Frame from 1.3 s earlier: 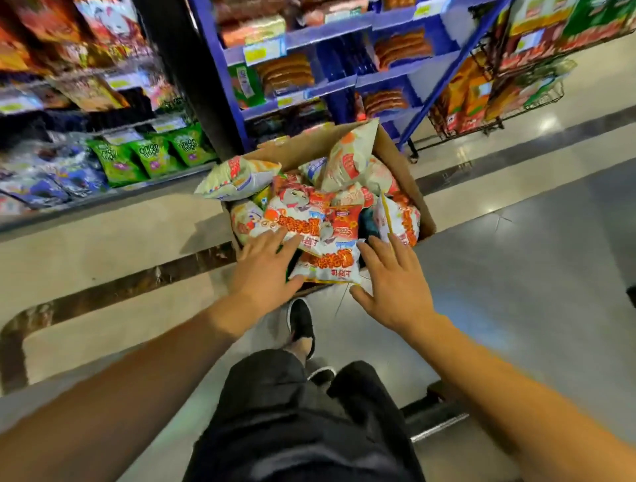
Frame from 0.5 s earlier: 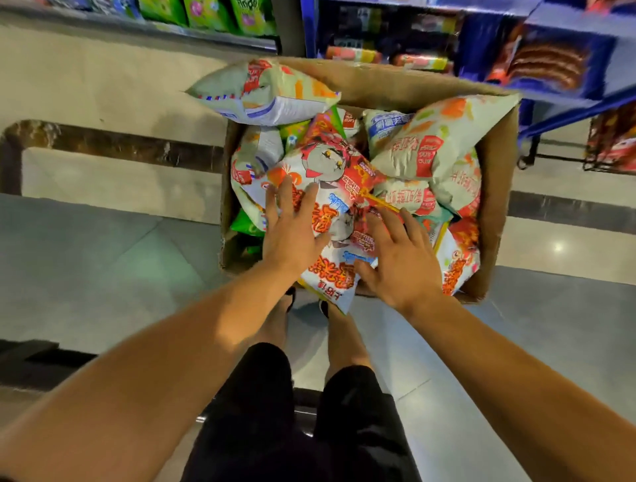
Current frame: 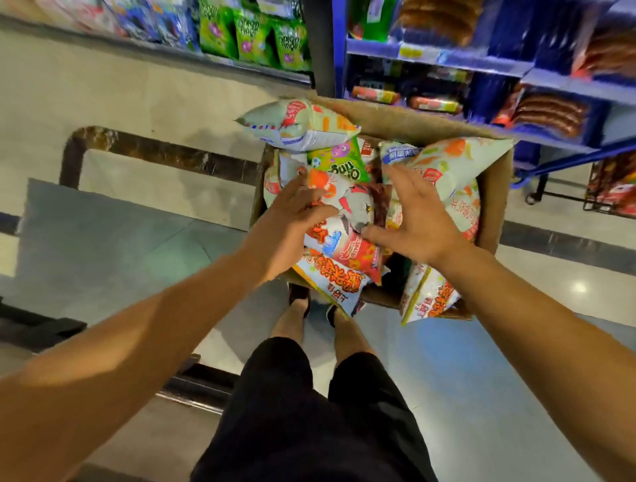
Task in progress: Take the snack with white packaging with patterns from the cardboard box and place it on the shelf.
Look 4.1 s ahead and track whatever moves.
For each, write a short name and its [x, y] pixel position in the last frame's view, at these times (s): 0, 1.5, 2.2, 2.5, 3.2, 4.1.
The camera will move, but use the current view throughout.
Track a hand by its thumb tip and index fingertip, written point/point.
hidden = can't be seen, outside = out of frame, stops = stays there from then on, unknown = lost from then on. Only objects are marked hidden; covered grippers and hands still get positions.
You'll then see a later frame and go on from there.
white and orange cartoon snack bag: [338, 206] [248, 274] [211, 319] [128, 342] outside hidden
white and orange cartoon snack bag: [338, 264] [345, 251] [329, 252] [264, 257] outside hidden
left hand: [294, 222]/[329, 208] [254, 287]/[234, 277] [220, 330]/[199, 327] [141, 354]/[116, 344] outside unknown
right hand: [359, 230]/[385, 169] [328, 269]/[317, 232] [315, 261]/[333, 217] [224, 258]/[276, 172] outside unknown

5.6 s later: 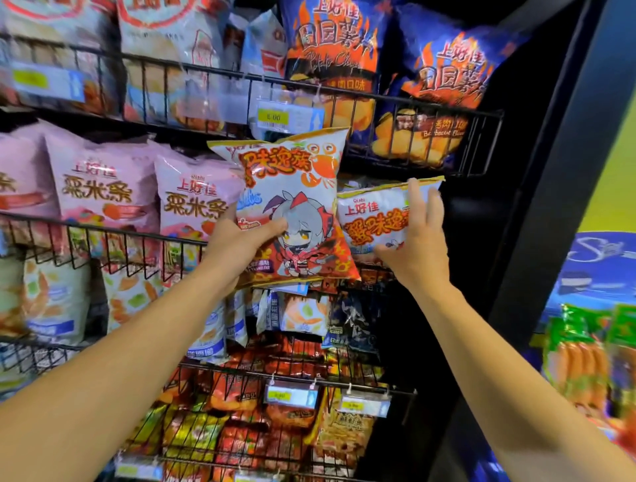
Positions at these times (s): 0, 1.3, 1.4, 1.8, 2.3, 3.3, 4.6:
white and orange cartoon snack bag: [293, 209] [296, 214] [299, 218] [387, 212] [412, 222] [390, 234] [395, 238]
left hand: [290, 222]/[264, 203] [288, 227]/[264, 202] [292, 233]/[270, 206] [371, 253]/[345, 197] [328, 264]/[313, 217] [318, 243]/[311, 197] [308, 228]/[327, 181]
right hand: [378, 244]/[414, 184] [359, 242]/[372, 231] [367, 243]/[375, 237] [383, 212]/[401, 192] [412, 219]/[443, 198] [390, 235]/[435, 227] [384, 255]/[392, 198]

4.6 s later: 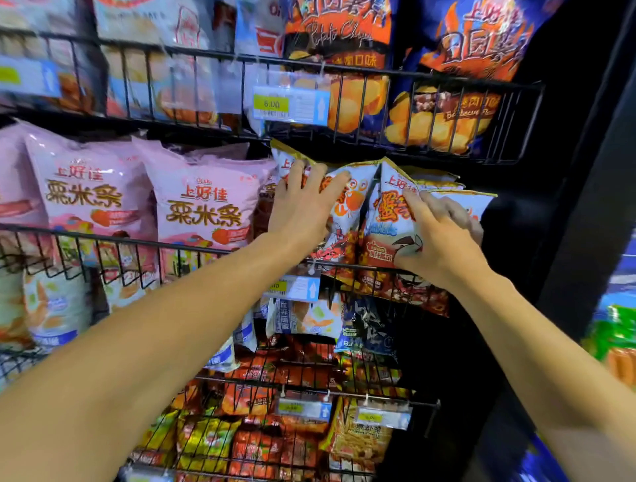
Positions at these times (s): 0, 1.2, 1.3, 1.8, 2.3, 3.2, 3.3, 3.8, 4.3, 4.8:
left hand: [315, 226]/[336, 174] [362, 225]/[363, 188] [387, 231]/[395, 194] [389, 233]/[402, 178] [394, 259]/[405, 196] [330, 238]/[346, 185] [326, 237]/[341, 183] [340, 328]/[336, 262] outside unknown
right hand: [402, 254]/[409, 190] [408, 243]/[433, 179] [435, 233]/[476, 187] [416, 246]/[446, 211] [419, 256]/[450, 222] [395, 252]/[403, 196] [397, 253]/[407, 199] [408, 348]/[430, 293] unknown

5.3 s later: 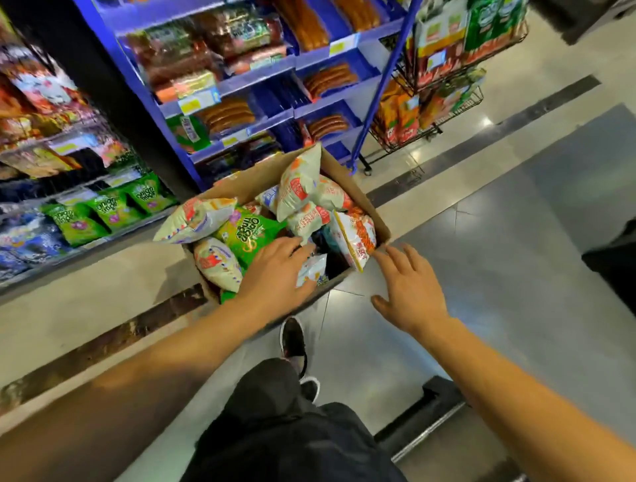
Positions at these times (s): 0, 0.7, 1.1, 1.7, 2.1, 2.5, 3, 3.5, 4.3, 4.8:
white and orange cartoon snack bag: [354, 237] [354, 237] [354, 227] [335, 221] [264, 263] outside hidden hidden hidden hidden
left hand: [314, 280]/[307, 251] [351, 250]/[332, 233] [359, 238]/[327, 227] [324, 222]/[287, 193] [279, 311]/[195, 305] outside unknown
right hand: [370, 298]/[378, 250] [377, 253]/[366, 217] [375, 236]/[363, 205] [351, 227]/[332, 195] [274, 265]/[264, 241] outside unknown

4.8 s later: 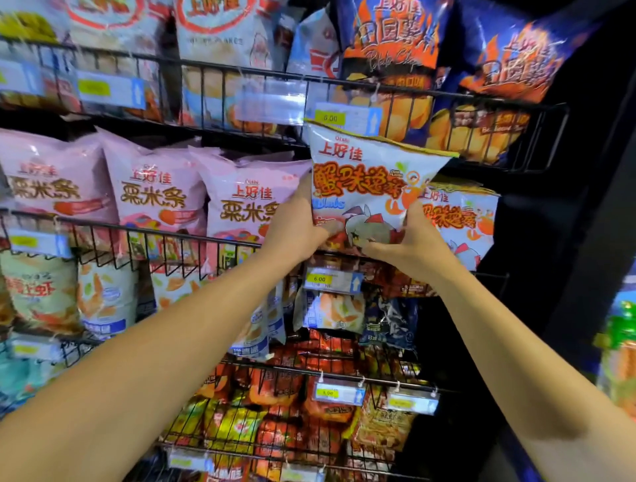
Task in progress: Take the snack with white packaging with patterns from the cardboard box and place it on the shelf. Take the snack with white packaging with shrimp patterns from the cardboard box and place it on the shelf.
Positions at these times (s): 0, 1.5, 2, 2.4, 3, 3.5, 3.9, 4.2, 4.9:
white and orange cartoon snack bag: [368, 194] [365, 209] [360, 221] [360, 219] [355, 229] [355, 229] [355, 229] hidden hidden
left hand: [342, 222]/[321, 171] [352, 216]/[343, 160] [348, 237]/[342, 185] [353, 224]/[343, 175] [356, 234]/[347, 186] outside unknown
right hand: [366, 241]/[386, 203] [372, 222]/[391, 168] [370, 243]/[384, 198] [368, 240]/[390, 189] [390, 255]/[406, 203] outside unknown

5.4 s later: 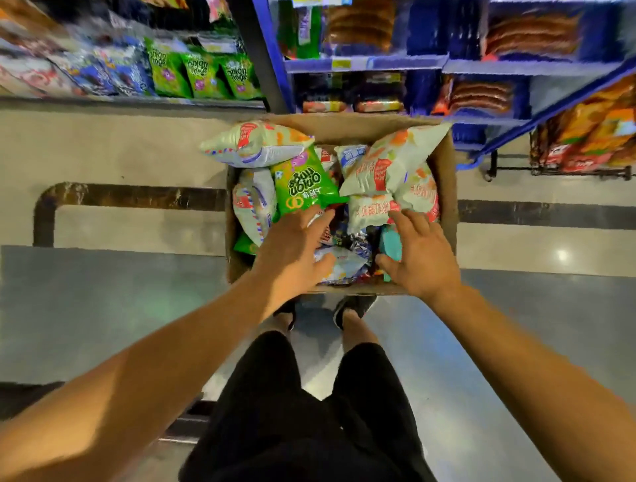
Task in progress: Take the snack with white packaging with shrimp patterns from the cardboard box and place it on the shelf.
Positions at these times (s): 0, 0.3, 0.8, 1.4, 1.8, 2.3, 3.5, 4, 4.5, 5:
white shrimp-pattern snack bag: [392, 161] [392, 161] [382, 173] [342, 201] [343, 235] [350, 205] [315, 214] [269, 223] [126, 312] outside
white shrimp-pattern snack bag: [370, 210] [370, 210] [370, 210] [370, 210] [370, 210] [370, 210] [388, 208] [392, 233] [279, 295] outside
left hand: [328, 259]/[323, 216] [351, 222]/[339, 192] [356, 184]/[331, 167] [338, 209]/[339, 170] [329, 228]/[354, 193] [358, 207]/[331, 191] [319, 205]/[304, 192] [263, 238]/[246, 204] [82, 374]/[46, 323] outside
right hand: [378, 257]/[393, 212] [379, 205]/[391, 161] [391, 204]/[391, 180] [373, 221]/[384, 167] [358, 252]/[367, 208] [354, 240]/[368, 220] [371, 202]/[402, 186] [367, 260]/[424, 220] [252, 361]/[296, 276] outside

